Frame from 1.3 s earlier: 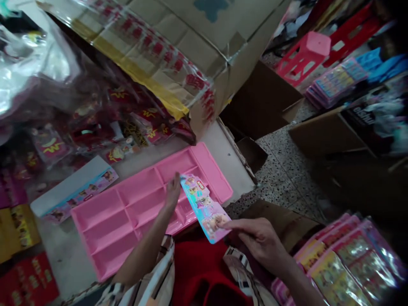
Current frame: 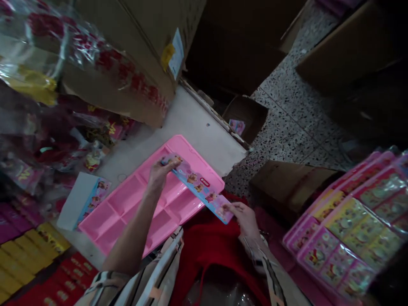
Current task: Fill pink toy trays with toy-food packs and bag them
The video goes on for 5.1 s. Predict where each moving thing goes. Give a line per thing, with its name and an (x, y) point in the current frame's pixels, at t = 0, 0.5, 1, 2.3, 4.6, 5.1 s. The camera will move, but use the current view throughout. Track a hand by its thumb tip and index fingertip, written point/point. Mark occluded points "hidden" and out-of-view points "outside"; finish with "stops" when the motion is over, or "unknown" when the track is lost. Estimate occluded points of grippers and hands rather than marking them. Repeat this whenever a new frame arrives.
pink compartment tray: (152, 206) (152, 206) (152, 206) (152, 206) hidden outside
pink and blue sticker strip: (199, 187) (203, 162) (199, 162) (199, 164) hidden hidden
right hand: (229, 203)/(230, 205) (218, 180)/(219, 181) (215, 180)/(217, 183) (218, 185)/(220, 183) unknown

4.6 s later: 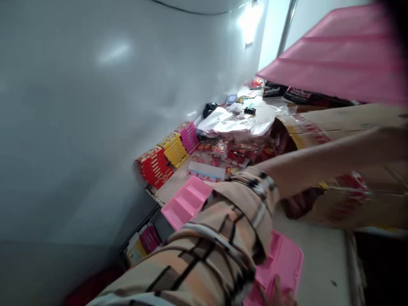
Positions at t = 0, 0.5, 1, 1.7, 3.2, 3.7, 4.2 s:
pink and blue sticker strip: (205, 177) (205, 177) (205, 177) (200, 161) (232, 182) (236, 221) outside
white sticker backing sheet: (207, 171) (207, 171) (207, 171) (195, 161) (231, 179) (210, 179) (202, 169)

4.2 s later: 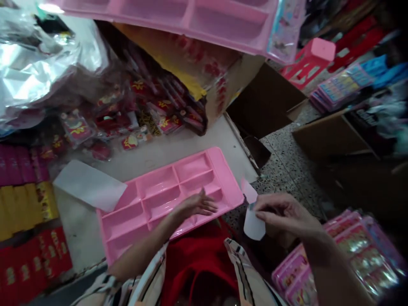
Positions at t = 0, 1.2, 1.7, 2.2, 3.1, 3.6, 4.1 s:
pink compartment tray: (171, 200) (171, 200) (171, 200) (171, 200) (171, 200) (171, 200) (189, 198)
pink and blue sticker strip: (253, 212) (221, 186) (218, 174) (217, 176) (217, 175) (216, 176) (222, 184)
left hand: (204, 182)/(216, 200) (228, 172)/(221, 169) (224, 154)/(219, 152) (218, 156)/(212, 156) (218, 155)/(212, 155) (215, 156)/(211, 142) (226, 150)/(221, 150)
right hand: (253, 213)/(253, 220) (253, 210)/(250, 207) (242, 197)/(238, 203) (242, 198)/(238, 202) (240, 196)/(237, 201) (236, 194)/(238, 203) unknown

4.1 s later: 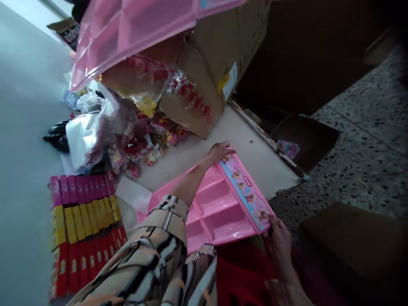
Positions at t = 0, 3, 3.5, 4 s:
pink compartment tray: (204, 208) hidden outside outside
pink compartment tray: hidden (205, 204) (205, 204) (183, 196)
pink and blue sticker strip: (245, 190) hidden outside outside

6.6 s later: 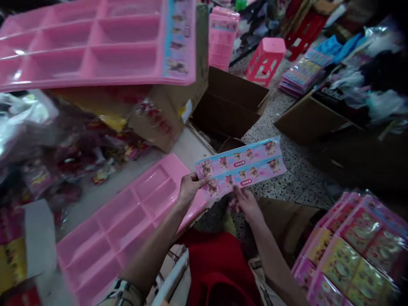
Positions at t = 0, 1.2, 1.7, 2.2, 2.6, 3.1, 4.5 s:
sticker sheet with printed strip: (239, 163) (170, 173) (129, 190) (74, 212) stops
pink and blue sticker strip: (245, 178) (155, 188) (174, 162) (178, 198) (195, 205) (187, 180) (182, 180)
left hand: (213, 180)/(209, 175) (126, 207)/(128, 187) unknown
right hand: (232, 186)/(235, 198) (127, 200)/(129, 201) (188, 160)/(195, 159) (192, 224)/(174, 221) (211, 223)/(210, 219) (204, 193)/(207, 193) (197, 190)/(201, 192)

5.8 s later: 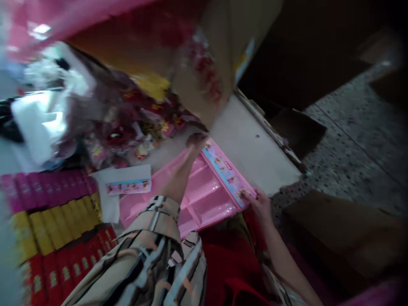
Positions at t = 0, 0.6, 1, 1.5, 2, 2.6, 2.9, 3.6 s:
pink compartment tray: (186, 196) (174, 204) stops
gold twist tie: hidden hidden hidden (144, 138) (186, 167) (204, 163) (212, 161) (216, 160)
left hand: (209, 135)/(204, 142) (156, 160)/(159, 159) (158, 136)/(161, 136) (143, 137)/(148, 140) (186, 164)/(186, 164) (207, 161)/(208, 163) (214, 161)/(215, 163) (214, 158)/(213, 162)

